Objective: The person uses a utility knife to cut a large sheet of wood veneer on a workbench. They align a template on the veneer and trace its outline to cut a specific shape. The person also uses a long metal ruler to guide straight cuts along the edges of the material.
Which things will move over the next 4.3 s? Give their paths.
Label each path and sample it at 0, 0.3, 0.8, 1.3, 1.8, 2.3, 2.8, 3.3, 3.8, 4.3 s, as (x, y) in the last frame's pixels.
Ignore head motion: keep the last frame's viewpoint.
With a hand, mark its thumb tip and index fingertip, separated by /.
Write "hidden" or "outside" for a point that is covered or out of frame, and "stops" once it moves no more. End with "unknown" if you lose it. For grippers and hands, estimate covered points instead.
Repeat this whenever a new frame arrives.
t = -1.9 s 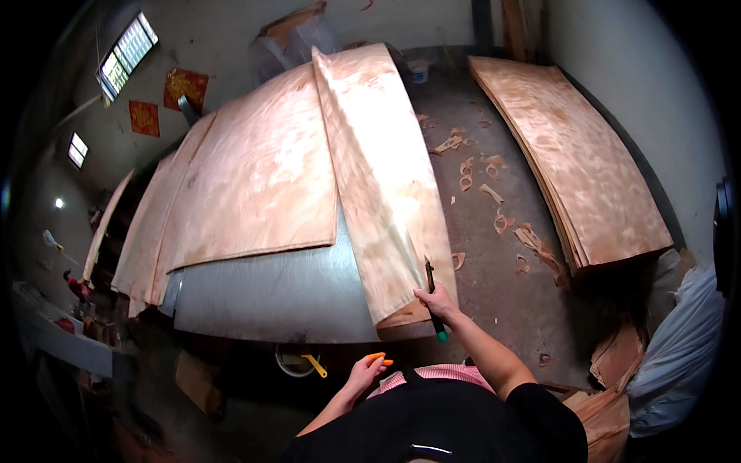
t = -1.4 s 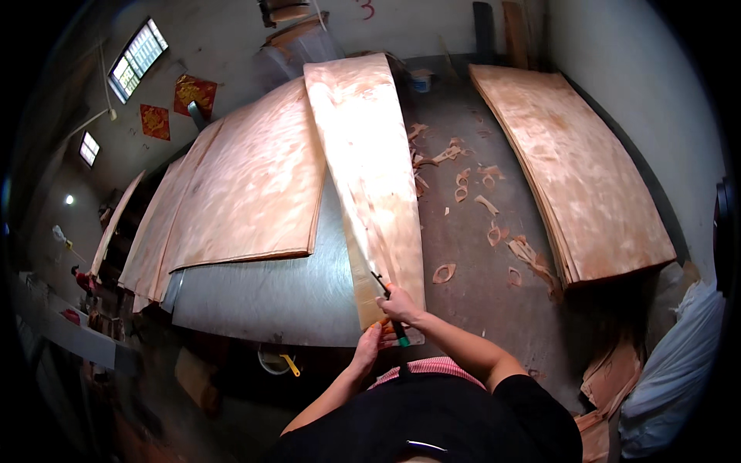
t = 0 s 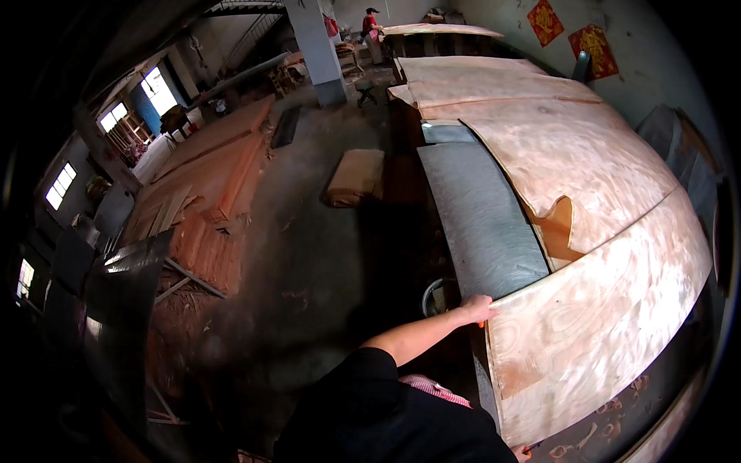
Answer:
large wood veneer sheet: (602, 318) (599, 318) (595, 342) (609, 347) (603, 364) (599, 354) (601, 312) (603, 310) (611, 313) (611, 313)
long black rod with green end: hidden hidden hidden hidden hidden (449, 341) (562, 252) (570, 269) (578, 248) (601, 232)
black utility knife: (528, 448) (521, 449) outside outside outside (510, 455) (503, 422) (502, 422) (517, 423) hidden
left hand: (498, 314)/(488, 312) (496, 318)/(488, 315) (459, 347)/(452, 343) (484, 348)/(477, 346) (468, 368)/(462, 365) (460, 357)/(452, 352) (422, 296)/(415, 290) (427, 311)/(420, 304) (429, 273)/(425, 262) (491, 313)/(498, 295)
right hand: (528, 438)/(527, 437) (517, 445)/(514, 445) outside outside outside (503, 457)/(510, 452) (499, 428)/(514, 420) (498, 429)/(512, 421) (515, 426)/(521, 421) (677, 394)/(675, 389)

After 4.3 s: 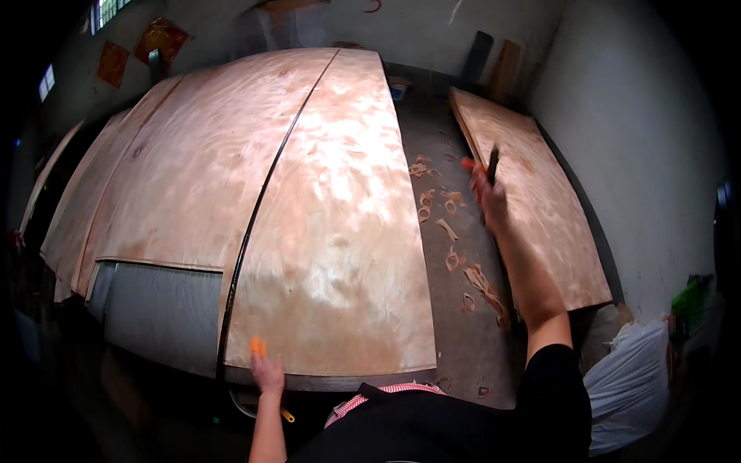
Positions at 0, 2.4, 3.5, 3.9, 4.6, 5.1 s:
black utility knife: (492, 166) (501, 151) (551, 333) (537, 265) (496, 162) (461, 108)
left hand: (276, 358)/(260, 345) (293, 336)/(273, 325) (425, 322)/(413, 308) (454, 260)/(444, 248) (453, 162)/(448, 161) (427, 135)/(420, 139)
right hand: (477, 169)/(468, 169) (487, 134)/(476, 133) (551, 322)/(547, 326) (534, 262)/(530, 264) (493, 161)/(489, 162) (457, 107)/(455, 109)

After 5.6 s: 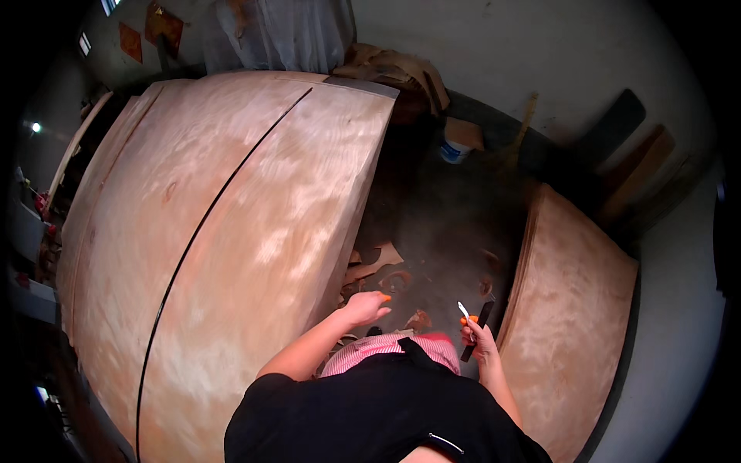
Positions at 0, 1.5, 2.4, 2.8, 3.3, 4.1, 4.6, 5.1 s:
black utility knife: (477, 330) (332, 108) (334, 95) (329, 80) (274, 81) (271, 86) stops
small white tape piece: (462, 308) (320, 112) (331, 100) (321, 111) stops
small white tape piece: hidden hidden hidden (323, 86) hidden hidden (271, 86) hidden
left hand: (388, 312)/(387, 300) (346, 134)/(345, 137) (333, 123)/(322, 118) (275, 88)/(273, 82) (270, 91)/(267, 90) (277, 93)/(266, 88) stops
right hand: (470, 320)/(463, 322) (328, 115)/(329, 119) (334, 98)/(336, 102) (324, 84)/(325, 87) (276, 84)/(277, 83) stops

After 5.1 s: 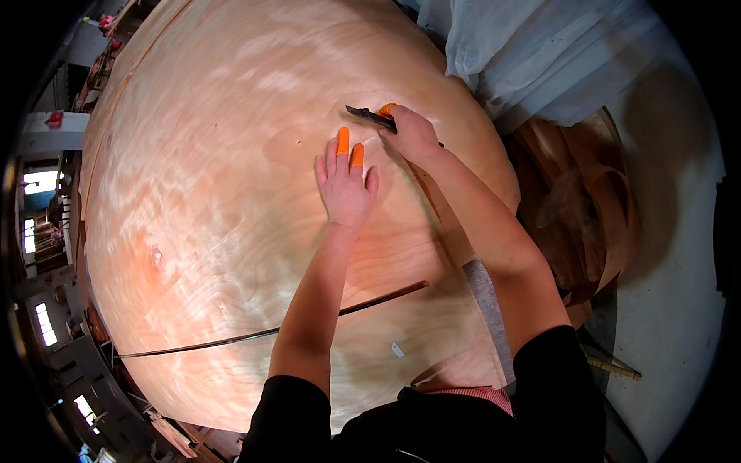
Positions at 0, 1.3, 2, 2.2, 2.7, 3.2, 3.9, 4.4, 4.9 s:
black utility knife: (372, 118) (390, 122) (392, 123) (384, 121) (383, 122) (383, 134) (368, 132) (361, 135) (358, 134)
small white tape piece: hidden (396, 156) hidden hidden hidden hidden (361, 151) (357, 154) hidden
left hand: (373, 170)/(358, 149) (375, 172)/(368, 155) (375, 171)/(368, 154) (375, 172)/(368, 154) (378, 173)/(375, 153) (378, 172)/(378, 154) (353, 178)/(332, 154) (357, 178)/(340, 151) (361, 179)/(352, 151)
right hand: (384, 130)/(387, 119) (385, 142)/(387, 145) (390, 138)/(392, 137) (386, 138)/(391, 134) (387, 143)/(398, 133) (406, 145)/(411, 132) (368, 149)/(375, 141) stops

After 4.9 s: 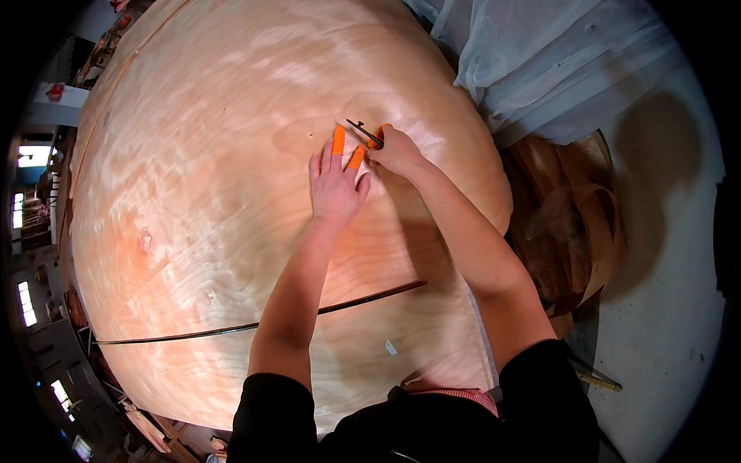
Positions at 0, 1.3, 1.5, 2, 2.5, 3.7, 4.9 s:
large wood veneer sheet: (255, 301) (255, 301) (245, 325) (237, 320) (269, 348) (267, 329) (267, 329)
black utility knife: (366, 133) (472, 231) (471, 235) (474, 241) (487, 241) (402, 238) (479, 352)
left hand: (366, 176)/(360, 148) (346, 180)/(325, 157) (339, 185)/(323, 166) (312, 189)/(298, 175) (346, 274)/(338, 257) (374, 288)/(364, 256) (352, 378)/(338, 360)
right hand: (371, 153)/(379, 143) (464, 237)/(462, 233) (463, 245)/(459, 239) (469, 252)/(464, 246) (474, 250)/(471, 241) (407, 255)/(415, 237) (473, 356)/(470, 346)

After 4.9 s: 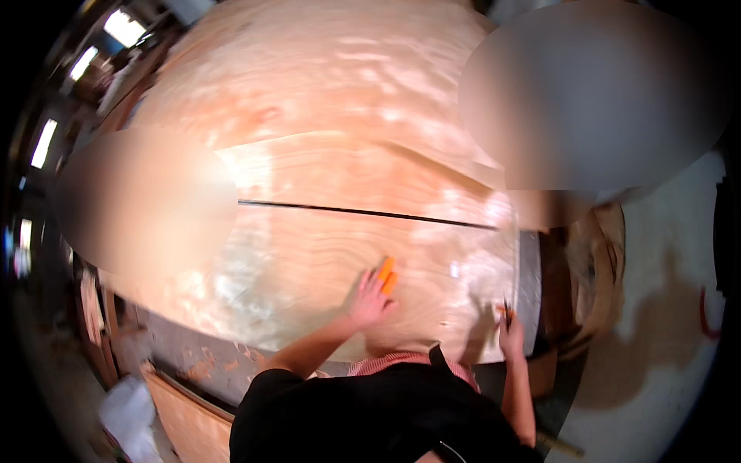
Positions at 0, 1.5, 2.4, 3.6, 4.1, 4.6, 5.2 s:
large wood veneer sheet: (313, 237) (313, 237) (313, 237) (313, 237) (313, 237) (313, 237) (93, 252)
long black rod with green end: (289, 206) (289, 206) (289, 206) (289, 206) (289, 206) (289, 206) (105, 248)
black utility knife: (507, 315) hidden (166, 348) (115, 268) (112, 277) (100, 230) (98, 238)
left hand: (395, 303)/(393, 278) (277, 439)/(276, 436) (204, 427)/(210, 428) (133, 354)/(136, 357) (109, 286)/(112, 285) (100, 208)/(99, 201) (98, 258)/(101, 255)
right hand: (503, 315)/(501, 309) (334, 383)/(338, 381) (168, 350)/(170, 350) (115, 270)/(115, 264) (111, 277)/(112, 269) (100, 231)/(100, 223) (98, 242)/(99, 237)

